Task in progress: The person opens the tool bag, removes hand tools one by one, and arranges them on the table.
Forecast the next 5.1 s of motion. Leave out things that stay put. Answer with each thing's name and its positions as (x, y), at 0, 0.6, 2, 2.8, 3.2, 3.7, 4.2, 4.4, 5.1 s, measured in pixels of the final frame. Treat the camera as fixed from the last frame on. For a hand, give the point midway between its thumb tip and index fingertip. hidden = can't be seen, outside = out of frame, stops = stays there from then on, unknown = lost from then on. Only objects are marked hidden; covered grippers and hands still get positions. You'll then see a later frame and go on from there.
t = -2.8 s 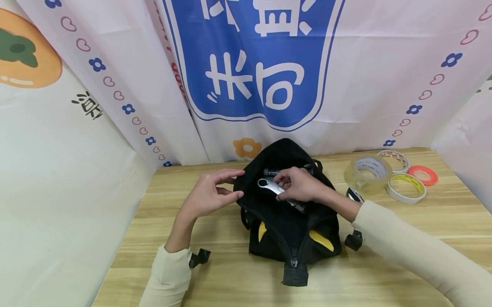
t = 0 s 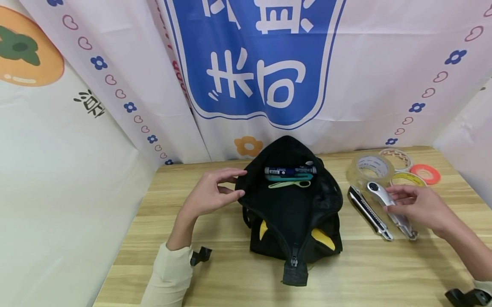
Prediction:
right hand: (377, 200) (374, 208) (323, 170) (275, 171) (269, 175) stops

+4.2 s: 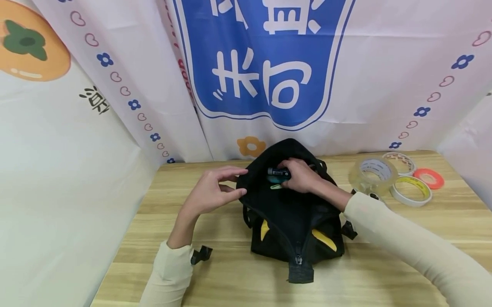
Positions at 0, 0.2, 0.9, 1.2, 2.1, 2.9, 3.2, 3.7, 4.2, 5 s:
blue and white glue stick: (282, 172) (282, 173) (280, 176) (281, 177) (337, 171) (395, 193) (402, 203) (407, 215) stops
right hand: (273, 175) (276, 175) (274, 177) (276, 179) (331, 176) (386, 196) (394, 206) (398, 215) (394, 207) (333, 167)

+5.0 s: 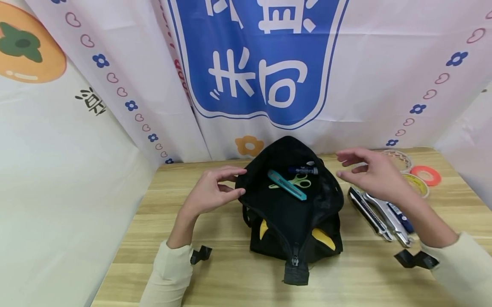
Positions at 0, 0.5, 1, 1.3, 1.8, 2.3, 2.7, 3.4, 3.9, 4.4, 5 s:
teal utility knife: (288, 185) (288, 185) (288, 185) (288, 185) (288, 185) (283, 183) (283, 182) (313, 177) (361, 180) (400, 192) (428, 216)
right hand: (330, 165) (299, 165) (278, 170) (272, 171) (271, 176) (273, 182) (274, 182) (297, 172) (345, 175) (381, 182) (411, 204)

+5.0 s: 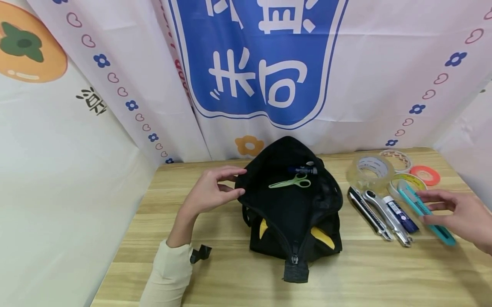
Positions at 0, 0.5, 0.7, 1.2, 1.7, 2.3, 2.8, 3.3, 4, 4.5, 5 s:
teal utility knife: (427, 214) (432, 228) (433, 233) (413, 229) stops
light green scissors: (292, 182) (292, 182) (292, 182) (292, 182) (292, 182) (292, 182) (292, 182) (292, 182) (292, 182) (280, 185) (274, 197)
right hand: (411, 204) (416, 218) (417, 222) (408, 214) (377, 190) (333, 168) (304, 160) (276, 170) (270, 175) (271, 185) (265, 195)

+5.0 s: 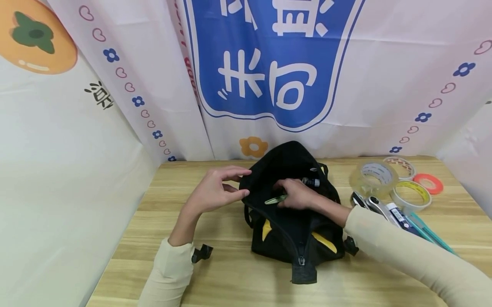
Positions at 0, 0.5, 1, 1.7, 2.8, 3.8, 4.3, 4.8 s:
light green scissors: (280, 199) (279, 201) (279, 204) (287, 194) (384, 182) (460, 207) (458, 219) (457, 222)
right hand: (269, 196) (269, 200) (267, 203) (267, 188) (360, 176) (432, 193) (432, 205) (428, 196)

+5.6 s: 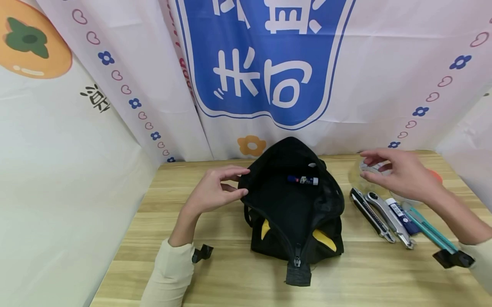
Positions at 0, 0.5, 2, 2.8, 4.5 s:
dark blue glue stick: (303, 180) (303, 180) hidden hidden (288, 190)
right hand: (353, 165) (312, 166) (270, 180) (274, 186) (273, 193)

